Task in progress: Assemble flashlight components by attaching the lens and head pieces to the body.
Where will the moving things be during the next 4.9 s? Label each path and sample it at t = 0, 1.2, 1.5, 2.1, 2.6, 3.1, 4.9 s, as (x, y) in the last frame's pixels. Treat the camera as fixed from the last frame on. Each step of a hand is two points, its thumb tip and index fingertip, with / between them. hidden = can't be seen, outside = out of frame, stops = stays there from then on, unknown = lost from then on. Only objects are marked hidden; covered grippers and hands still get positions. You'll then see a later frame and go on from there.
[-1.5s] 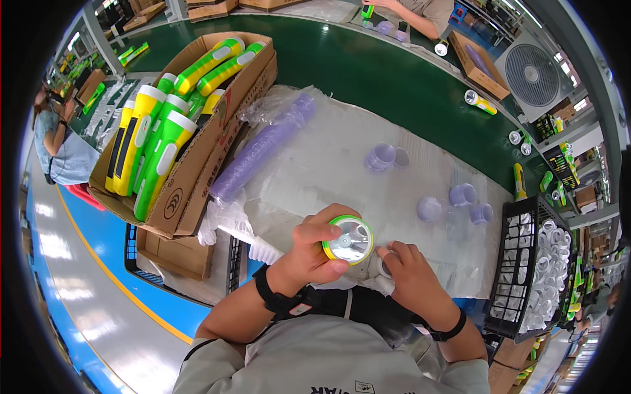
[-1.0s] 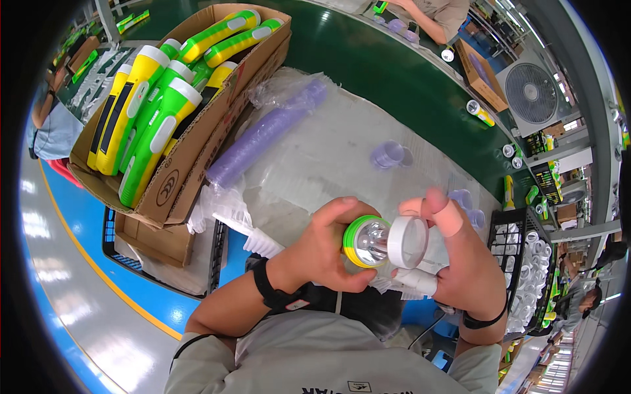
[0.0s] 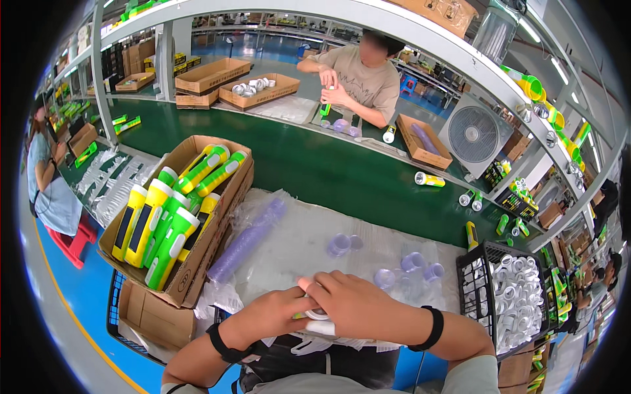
green and yellow flashlight: (306, 315) (333, 300) (334, 290) (333, 300) (335, 297) (327, 302) hidden
white flashlight head ring: (318, 311) (343, 294) (342, 290) (336, 298) (345, 294) (338, 296) hidden
left hand: (311, 325)/(322, 305) (331, 316)/(346, 296) (330, 320)/(347, 302) (327, 316)/(341, 301) (328, 315)/(346, 298) (323, 319)/(337, 303) (428, 338)/(437, 329)
right hand: (324, 312)/(308, 283) (336, 314)/(335, 278) (330, 310)/(332, 283) (327, 320)/(330, 278) (336, 308)/(337, 283) (349, 309)/(338, 279) (436, 341)/(441, 312)

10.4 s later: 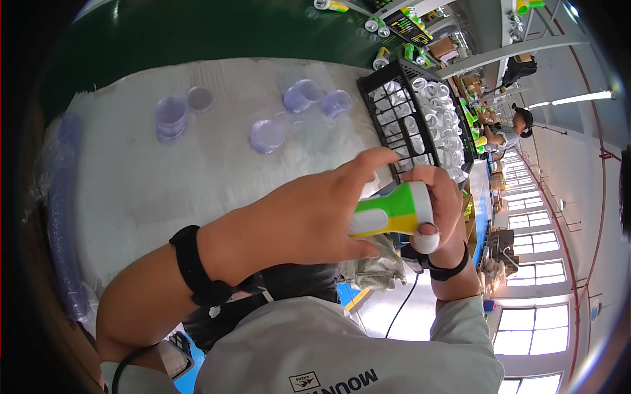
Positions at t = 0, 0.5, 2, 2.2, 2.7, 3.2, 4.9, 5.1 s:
green and yellow flashlight: (375, 216) (388, 224) (381, 262) (388, 270) (424, 296) (376, 132) (403, 103) (337, 32)
white flashlight head ring: (422, 205) (449, 213) (480, 261) (499, 287) (511, 339) (425, 92) (493, 65) outside
left hand: (376, 248)/(388, 170) (364, 251)/(367, 206) (368, 293)/(390, 259) (377, 300)/(406, 261) (400, 301)/(430, 249) (377, 171)/(355, 101) (415, 137)/(417, 12) unknown
right hand: (403, 236)/(404, 180) (456, 231)/(416, 175) (453, 259)/(468, 245) (467, 277)/(494, 269) (496, 315)/(508, 301) (540, 141)/(475, 28) (321, 163)/(346, 73) (311, 72)/(332, 14)

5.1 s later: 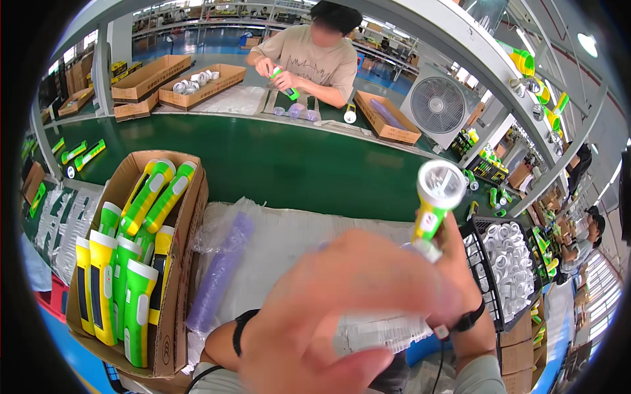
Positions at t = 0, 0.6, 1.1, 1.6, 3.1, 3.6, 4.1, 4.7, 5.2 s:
green and yellow flashlight: (428, 225) (358, 166) (353, 180) (373, 178) stops
white flashlight head ring: (441, 183) (334, 161) (333, 179) (353, 175) stops
green and yellow flashlight: (138, 312) (138, 312) (138, 312) (138, 312) (218, 267) (328, 338) (395, 363) (417, 352) (365, 346)
white flashlight head ring: (142, 270) (142, 270) (142, 270) (142, 270) (178, 215) (345, 357) (493, 336) (496, 325) (427, 356)
left hand: (428, 371)/(463, 336) outside (367, 367)/(384, 380) (407, 258)/(407, 247) (146, 239)/(98, 173) (315, 360)/(253, 315) (454, 375)/(405, 331) (457, 338)/(404, 345) (393, 366)/(317, 314)
right hand: (413, 245)/(426, 206) (384, 177)/(371, 158) (375, 182)/(361, 167) (388, 269)/(385, 265) (303, 347)/(285, 314) (320, 347)/(282, 332) (363, 389)/(307, 381) (387, 377)/(347, 339) (336, 341)/(321, 310)

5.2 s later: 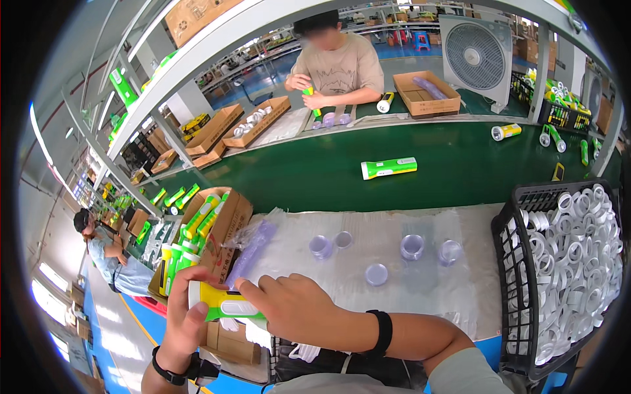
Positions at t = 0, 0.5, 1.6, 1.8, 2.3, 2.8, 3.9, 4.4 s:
green and yellow flashlight: (232, 303) (220, 310) (260, 331) (268, 342) (271, 328) (274, 315) (279, 299) (272, 296)
white flashlight head ring: (194, 298) (199, 289) (243, 309) (251, 316) (260, 309) (267, 302) (286, 296) (280, 293)
left hand: (211, 310)/(207, 269) (240, 318)/(237, 302) (288, 334)/(273, 299) (295, 345)/(289, 321) (309, 371)/(324, 350) (295, 314)/(287, 296) (291, 303)/(282, 288) (284, 305)/(278, 287)
right hand: (271, 313)/(248, 282) (290, 315)/(276, 300) (262, 317)/(250, 308) (254, 329)/(244, 324) (293, 380)/(274, 372) (273, 308)/(273, 293) (296, 305)/(278, 280) (293, 301)/(268, 278)

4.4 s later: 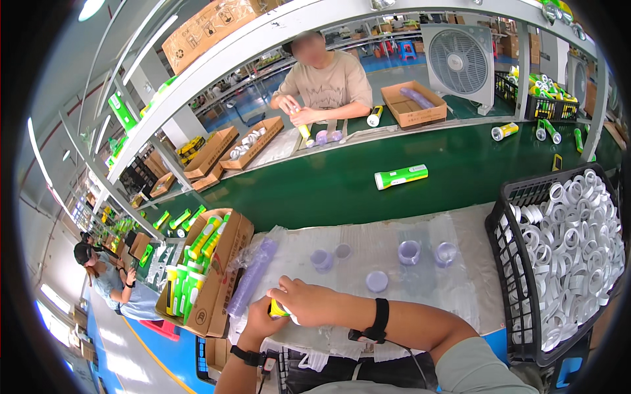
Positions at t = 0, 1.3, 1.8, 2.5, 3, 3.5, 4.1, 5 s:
green and yellow flashlight: (277, 309) (285, 307) (293, 309) (284, 307) (295, 309) (286, 303) (297, 303) (270, 303)
white flashlight head ring: (285, 305) (283, 302) (296, 305) (288, 302) (300, 306) (303, 296) (313, 287) hidden
left hand: (290, 316)/(283, 300) (289, 316)/(283, 287) (302, 320)/(295, 292) (295, 315)/(286, 288) (306, 318)/(301, 293) (305, 308)/(296, 286) (322, 309)/(306, 288) (266, 310)/(262, 281)
right hand: (298, 311)/(273, 291) (306, 306)/(277, 295) (315, 309)/(287, 300) (306, 305)/(283, 298) (315, 309)/(289, 298) (311, 293)/(303, 285) (322, 280)/(314, 271) (356, 269)/(344, 263)

